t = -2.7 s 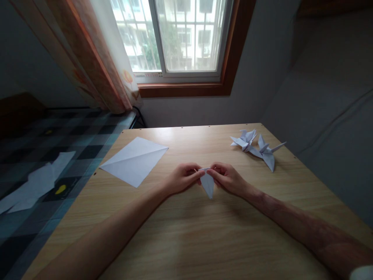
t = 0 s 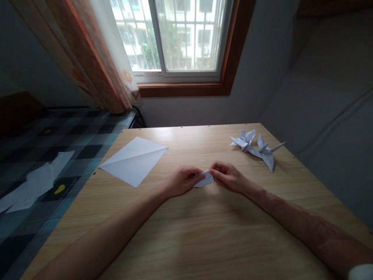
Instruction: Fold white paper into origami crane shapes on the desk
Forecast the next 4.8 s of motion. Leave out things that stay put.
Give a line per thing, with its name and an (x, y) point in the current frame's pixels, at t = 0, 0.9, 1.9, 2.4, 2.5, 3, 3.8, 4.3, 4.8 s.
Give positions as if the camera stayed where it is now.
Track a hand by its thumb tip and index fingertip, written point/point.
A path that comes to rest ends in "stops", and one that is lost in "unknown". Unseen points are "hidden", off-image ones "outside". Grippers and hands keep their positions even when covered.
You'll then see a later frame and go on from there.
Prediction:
partly folded white paper crane: (205, 179) (205, 170) (202, 169) (202, 171) (202, 171) (204, 169) (207, 164) (207, 163) (211, 171)
left hand: (206, 177)/(201, 185) (203, 168)/(199, 171) (199, 163)/(197, 173) (200, 165)/(196, 179) (200, 165)/(198, 178) (206, 175)/(205, 176) (207, 176)/(206, 173) (203, 174)/(203, 174) (201, 175)/(207, 171)
right hand: (210, 172)/(212, 177) (216, 165)/(214, 168) (206, 173)/(209, 177) (205, 174)/(209, 181) (205, 175)/(210, 182) (207, 171)/(212, 182) (211, 165)/(213, 162) (218, 160)/(213, 166) (208, 169)/(211, 169)

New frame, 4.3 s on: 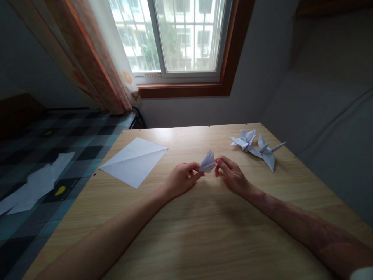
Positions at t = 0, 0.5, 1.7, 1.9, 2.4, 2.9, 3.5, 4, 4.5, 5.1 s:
partly folded white paper crane: (207, 163) (212, 172) (206, 166) (205, 167) (206, 162) (204, 168) (205, 168) (205, 173) (207, 167) (211, 169)
right hand: (218, 161)/(213, 166) (209, 169)/(211, 170) (208, 171)/(209, 173) (208, 170)/(211, 173) (206, 176)/(204, 171) (207, 176)/(210, 177) (208, 177)/(214, 175) (207, 178)/(209, 181) (209, 171)/(211, 177) (212, 173)/(215, 176)

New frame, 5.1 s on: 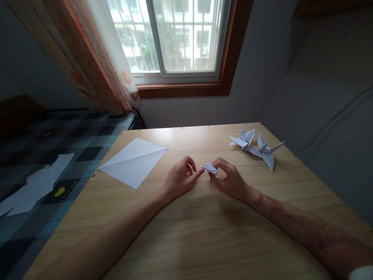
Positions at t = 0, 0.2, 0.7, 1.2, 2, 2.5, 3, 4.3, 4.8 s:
partly folded white paper crane: (210, 169) (206, 172) (206, 175) (206, 177) (208, 178) (210, 177) (208, 175) (206, 170) (206, 169)
left hand: (204, 172)/(197, 173) (206, 180)/(204, 179) (208, 183)/(203, 183) (205, 175)/(205, 184) (205, 184)/(203, 187) (205, 180)/(204, 185) (204, 178)/(200, 182) (200, 170)/(200, 173) (205, 169)/(203, 173)
right hand: (211, 174)/(215, 176) (208, 180)/(210, 180) (209, 182)/(209, 184) (211, 173)/(210, 184) (212, 174)/(213, 185) (213, 168)/(214, 183) unknown

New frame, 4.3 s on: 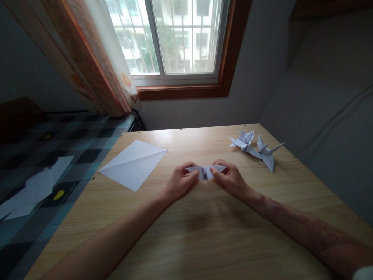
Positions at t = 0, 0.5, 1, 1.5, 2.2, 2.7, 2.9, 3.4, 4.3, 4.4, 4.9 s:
partly folded white paper crane: (206, 172) (206, 170) (207, 169) (204, 170) (202, 168) (204, 170) (203, 172) (202, 173) (202, 179) stops
left hand: (200, 172)/(200, 175) (205, 171)/(203, 174) (205, 172)/(203, 172) (205, 176)/(198, 175) (208, 178)/(199, 175) (206, 176)/(206, 168) (204, 172)/(205, 173) (202, 171)/(203, 175) (206, 176)/(201, 183) stops
right hand: (211, 169)/(212, 173) (209, 169)/(212, 176) (209, 171)/(209, 168) (210, 169)/(212, 162) (212, 167)/(211, 167) (213, 167)/(215, 161) (212, 169)/(213, 162) (210, 170)/(211, 166) (211, 171)/(212, 171) stops

